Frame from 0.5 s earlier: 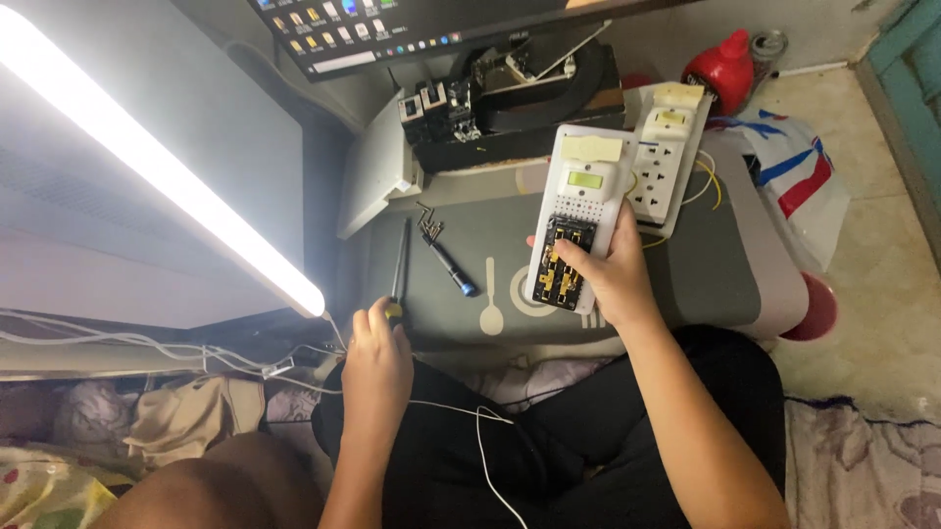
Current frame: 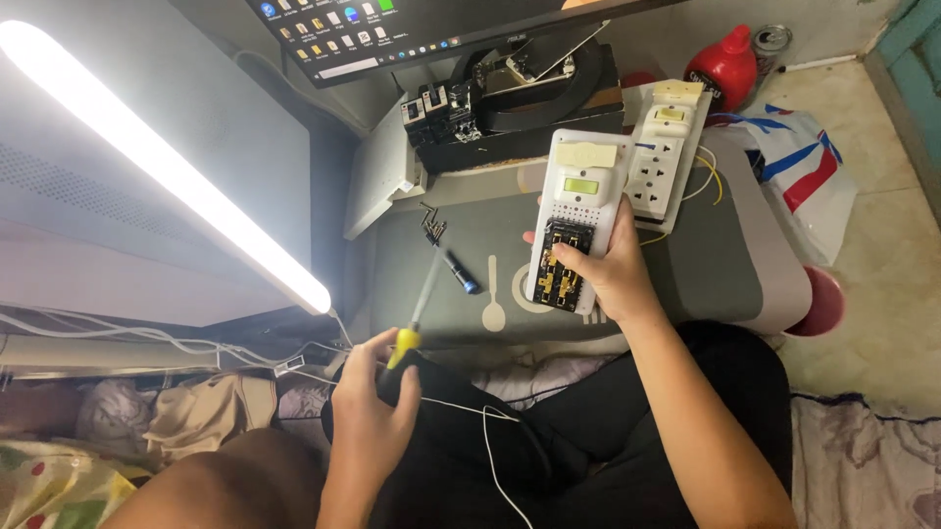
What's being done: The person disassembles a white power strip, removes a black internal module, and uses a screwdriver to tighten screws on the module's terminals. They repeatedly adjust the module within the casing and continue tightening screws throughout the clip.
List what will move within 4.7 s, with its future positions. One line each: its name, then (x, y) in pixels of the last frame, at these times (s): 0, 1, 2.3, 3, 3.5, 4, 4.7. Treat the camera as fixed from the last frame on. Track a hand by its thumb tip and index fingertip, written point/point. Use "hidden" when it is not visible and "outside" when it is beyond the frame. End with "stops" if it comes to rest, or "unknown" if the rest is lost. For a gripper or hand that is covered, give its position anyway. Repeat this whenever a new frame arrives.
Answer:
yellow and black handled screwdriver: (412, 329) (468, 313) (460, 329) stops
left hand: (408, 372)/(396, 333) (435, 364)/(439, 326) (434, 368)/(439, 347) (436, 377)/(435, 338) (442, 388)/(442, 340) stops
right hand: (554, 249)/(579, 195) (554, 250)/(583, 194) (544, 264)/(577, 218) (546, 266)/(581, 223) (544, 267)/(580, 223) (545, 263)/(576, 217) (545, 263)/(577, 214)

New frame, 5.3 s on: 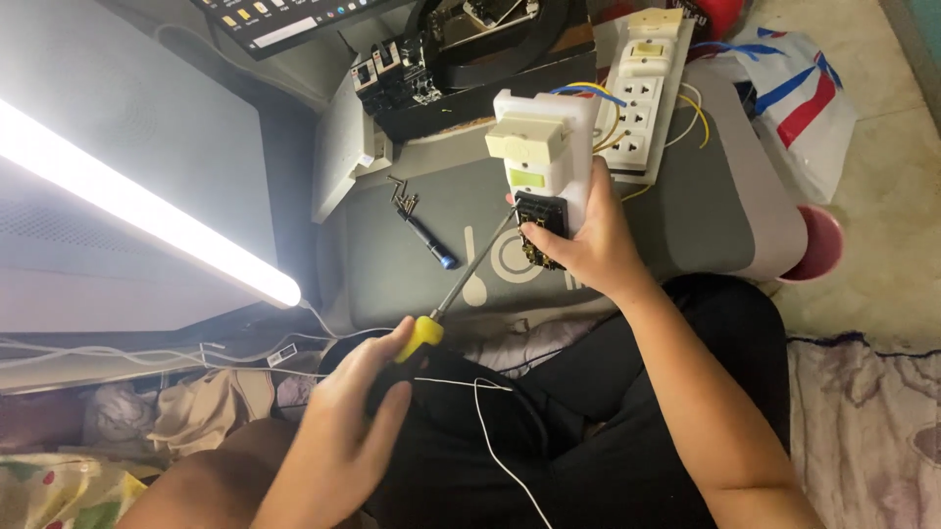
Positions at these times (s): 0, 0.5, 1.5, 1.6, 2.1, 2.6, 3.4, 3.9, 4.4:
left hand: (404, 387)/(413, 326) (408, 384)/(440, 341) (409, 379)/(391, 318) (404, 374)/(403, 325) (410, 336)/(416, 311) (400, 361)/(400, 320) (408, 366)/(409, 324) (394, 365)/(407, 324) (411, 373)/(404, 316)

